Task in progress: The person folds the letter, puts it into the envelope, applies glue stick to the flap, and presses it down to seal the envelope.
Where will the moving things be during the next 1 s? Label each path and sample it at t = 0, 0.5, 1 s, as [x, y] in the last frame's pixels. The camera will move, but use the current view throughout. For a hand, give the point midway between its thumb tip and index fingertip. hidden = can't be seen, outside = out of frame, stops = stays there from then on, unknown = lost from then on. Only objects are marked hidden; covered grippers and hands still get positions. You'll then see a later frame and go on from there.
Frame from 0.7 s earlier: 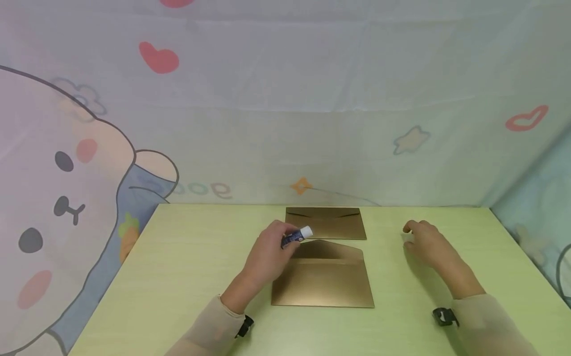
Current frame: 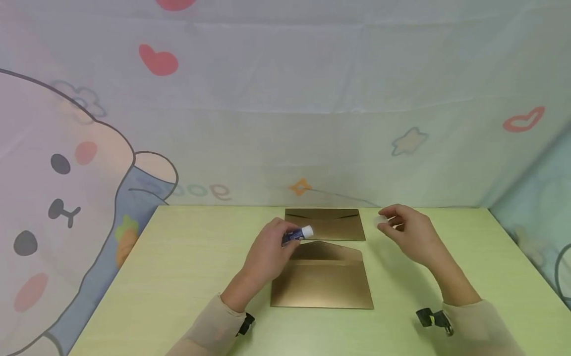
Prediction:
translucent glue stick cap: [381, 222] [335, 227] [325, 233]
right hand: [370, 218] [331, 224] [323, 231]

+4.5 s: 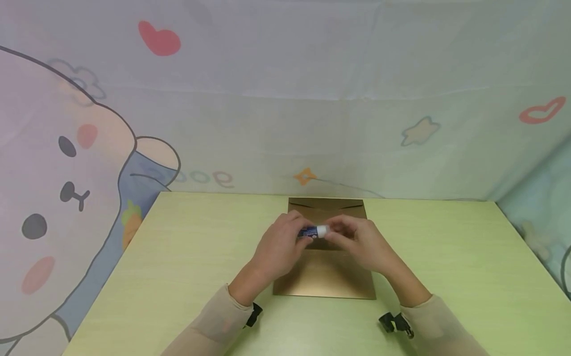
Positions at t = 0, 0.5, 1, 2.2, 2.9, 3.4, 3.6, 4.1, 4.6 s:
blue and white glue stick: [307, 232] [307, 232] [309, 232] [319, 229] [328, 225] [374, 222] [400, 224] [444, 234] [454, 241]
translucent glue stick cap: [324, 231] [324, 231] [325, 231] [305, 219] [316, 214] [361, 212] [387, 214] [431, 227] [441, 234]
left hand: [309, 232] [309, 231] [310, 231] [311, 228] [307, 219] [289, 221] [281, 224] [270, 230] unknown
right hand: [320, 229] [319, 228] [320, 230] [313, 231] [322, 227] [365, 225] [387, 225] [431, 235] [444, 242]

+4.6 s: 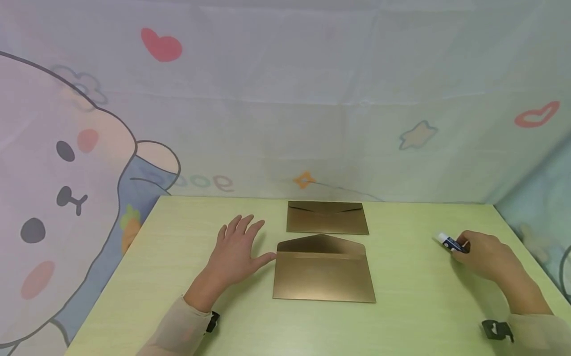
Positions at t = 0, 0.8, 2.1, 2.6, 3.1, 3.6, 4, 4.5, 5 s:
right hand: [444, 245] [444, 245] [347, 238] [348, 240] [349, 245] [349, 253] [348, 257] [343, 259] [324, 266]

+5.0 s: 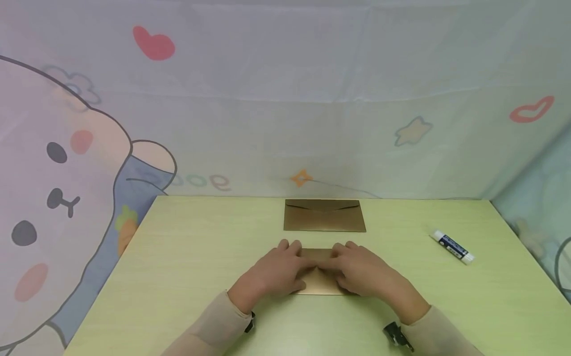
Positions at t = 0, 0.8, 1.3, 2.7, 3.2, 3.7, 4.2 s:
gold envelope: [321, 271] [321, 271] [320, 271] [321, 271] [323, 266] [325, 255] [324, 252]
left hand: [307, 267] [310, 269] [300, 269] [285, 269] [285, 264] [288, 253] [287, 251]
right hand: [322, 264] [325, 265] [334, 267] [342, 270] [352, 266] [352, 255] [350, 252]

